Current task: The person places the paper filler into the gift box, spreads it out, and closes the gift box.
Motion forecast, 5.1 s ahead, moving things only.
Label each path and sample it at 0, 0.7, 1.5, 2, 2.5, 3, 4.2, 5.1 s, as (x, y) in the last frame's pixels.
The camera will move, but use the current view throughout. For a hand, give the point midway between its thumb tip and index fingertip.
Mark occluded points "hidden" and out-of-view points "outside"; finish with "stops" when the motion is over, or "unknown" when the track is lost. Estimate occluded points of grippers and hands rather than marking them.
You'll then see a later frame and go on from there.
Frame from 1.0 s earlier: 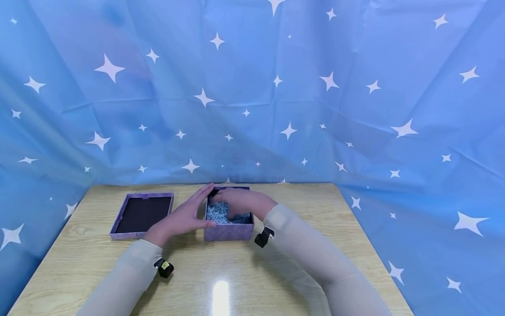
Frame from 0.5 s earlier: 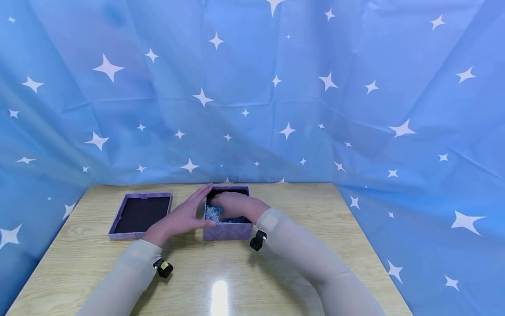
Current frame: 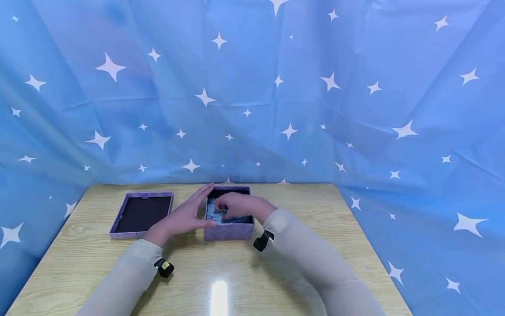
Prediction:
purple gift box lid with ribbon bow: (144, 214) (144, 214) (144, 214) (144, 214) (143, 214) (143, 206) (189, 196) (228, 199)
left hand: (221, 204) (221, 203) (202, 190) (141, 201) (130, 220) (132, 213) (173, 204) (213, 207)
right hand: (225, 217) (224, 210) (211, 203) (164, 215) (162, 219) (161, 212) (211, 198) (250, 203)

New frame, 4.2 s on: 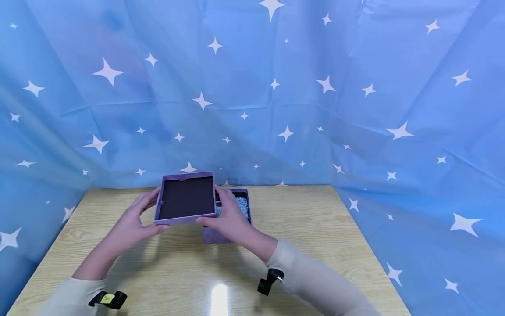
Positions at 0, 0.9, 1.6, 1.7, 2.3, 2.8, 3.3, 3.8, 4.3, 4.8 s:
purple gift box lid with ribbon bow: (186, 198) (225, 201) (231, 203) (231, 202) (229, 205) (229, 205) (228, 209) (228, 208) stops
left hand: (171, 207) (210, 209) (216, 212) (214, 212) (207, 206) (209, 203) (207, 197) (213, 212) (214, 204) (215, 207)
right hand: (209, 201) (248, 205) (256, 210) (256, 210) (261, 206) (262, 208) (262, 199) (255, 213) (251, 203) (250, 205)

